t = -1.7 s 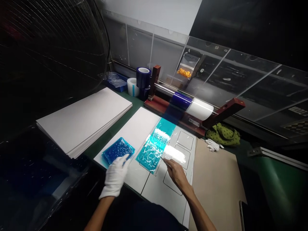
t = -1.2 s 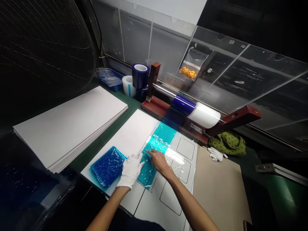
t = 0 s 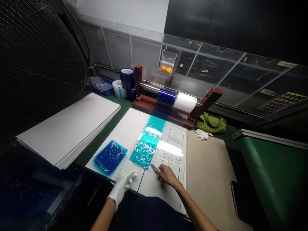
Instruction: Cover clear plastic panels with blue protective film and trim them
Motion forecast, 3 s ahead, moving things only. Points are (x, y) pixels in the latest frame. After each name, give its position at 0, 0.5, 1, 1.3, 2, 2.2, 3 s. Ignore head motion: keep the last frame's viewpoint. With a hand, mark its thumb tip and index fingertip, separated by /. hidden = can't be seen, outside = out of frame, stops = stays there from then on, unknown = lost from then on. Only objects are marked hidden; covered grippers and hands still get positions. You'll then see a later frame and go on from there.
slim utility knife: (156, 169) (152, 171) (161, 171) (164, 167) (179, 169) (178, 168) (210, 190)
blue film-covered panel: (143, 155) (141, 154) (110, 157) stops
clear panel with wrinkled film: (168, 154) (168, 154) (168, 154) (168, 154) (168, 154) (171, 156) (194, 193)
whitish clear film roll: (186, 102) (186, 102) (186, 102) (186, 102) (186, 102) (186, 102) (200, 107)
left hand: (134, 169)/(136, 171) (138, 162)/(138, 160) (105, 165)/(103, 164) (105, 162)/(104, 164) (165, 169)/(168, 150) (168, 158)/(172, 150) (196, 202)/(205, 196)
right hand: (161, 174)/(157, 172) (156, 176)/(156, 174) (163, 175)/(164, 175) (166, 172)/(166, 171) (183, 172)/(181, 171) (181, 171)/(180, 171) (216, 198)/(213, 194)

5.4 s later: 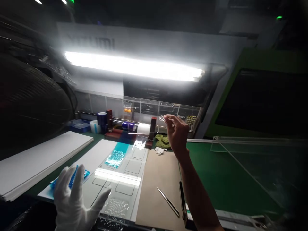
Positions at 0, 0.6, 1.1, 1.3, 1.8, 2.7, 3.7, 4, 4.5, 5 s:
clear plastic panel: (143, 120) (110, 104) (123, 78) (62, 107) outside (88, 82) outside (106, 206) outside outside
clear plastic runner frame: hidden (188, 108) hidden hidden hidden hidden outside outside outside outside
right hand: (166, 118)/(163, 119) (159, 113)/(153, 112) (135, 135)/(128, 134) (119, 152)/(108, 151) (98, 172)/(82, 173) (158, 193)/(138, 189) outside outside (140, 215)/(136, 217) outside/(160, 211)

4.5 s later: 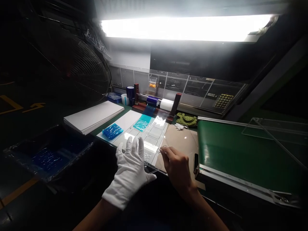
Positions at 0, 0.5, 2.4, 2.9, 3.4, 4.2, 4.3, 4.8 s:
slim utility knife: (181, 162) (181, 162) (181, 162) (181, 162) (175, 158) (167, 206) (167, 207) (171, 204)
clear plastic panel: (143, 157) (143, 174) (153, 184) (143, 183) (146, 183) (159, 198) (159, 199) (164, 194)
clear plastic runner frame: (174, 182) (180, 177) hidden hidden hidden hidden hidden hidden
left hand: (155, 174)/(140, 138) (143, 186)/(149, 149) (161, 188)/(152, 164) (149, 182)/(145, 167) (145, 199)/(145, 160) (155, 227)/(168, 172) (155, 224)/(169, 172) (162, 217)/(174, 170)
right hand: (162, 151)/(159, 152) (188, 206)/(178, 151) outside (186, 186)/(185, 190) (175, 159)/(172, 159) outside/(161, 202) outside/(160, 202) (161, 228)/(173, 214)

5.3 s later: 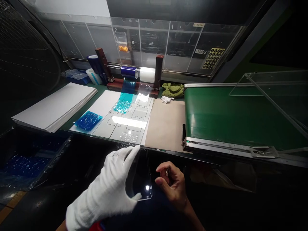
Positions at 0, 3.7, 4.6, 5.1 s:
slim utility knife: (167, 175) (171, 132) stops
clear plastic panel: (140, 175) (132, 164) (127, 152) (132, 121)
left hand: (139, 189)/(139, 147) (119, 156)/(145, 152) (115, 135)/(137, 136) (107, 141)/(119, 144)
right hand: (155, 179)/(158, 176) (189, 162)/(188, 161) (124, 165)/(128, 130) (133, 129)/(132, 114)

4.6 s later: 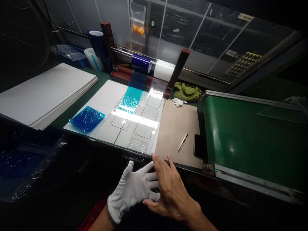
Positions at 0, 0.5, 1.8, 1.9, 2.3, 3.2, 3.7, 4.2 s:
blue film-covered panel: (129, 103) (129, 103) (129, 103) (129, 103) (124, 109) (108, 141) (108, 135) (108, 135)
clear plastic panel: (147, 180) (142, 127) (143, 130) stops
blue protective film roll: (141, 63) (141, 63) (141, 63) (141, 63) (140, 62) (135, 58) (141, 63) (141, 63)
left hand: (133, 158)/(160, 159) (115, 153)/(127, 155) unknown
right hand: (146, 201)/(153, 156) (144, 137)/(145, 120) (139, 146)/(142, 134) (140, 145)/(143, 134) (134, 117)/(138, 116) (107, 148)/(111, 156) (170, 140)/(172, 140) (183, 142)/(180, 140)

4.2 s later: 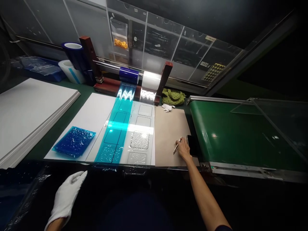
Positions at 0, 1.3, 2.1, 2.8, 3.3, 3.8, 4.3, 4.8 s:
slim utility knife: (178, 146) (142, 149) (154, 150) (151, 146) (149, 163) (144, 164) (138, 157) (115, 144)
clear panel with wrinkled film: (137, 160) (137, 160) (138, 161) (131, 159) (118, 125) (121, 129) (116, 136) (114, 134)
left hand: (89, 171)/(86, 173) (121, 162)/(128, 154) (126, 169)/(131, 167) (119, 159)/(120, 158) (113, 124)/(111, 124) (115, 125)/(112, 126) (110, 122)/(108, 119) (100, 153)/(102, 147)
right hand: (179, 145)/(176, 144) (141, 150)/(138, 152) (156, 152)/(154, 153) (153, 147)/(151, 147) (149, 163)/(148, 164) (143, 161)/(142, 164) (136, 155)/(134, 155) (112, 143)/(107, 142)

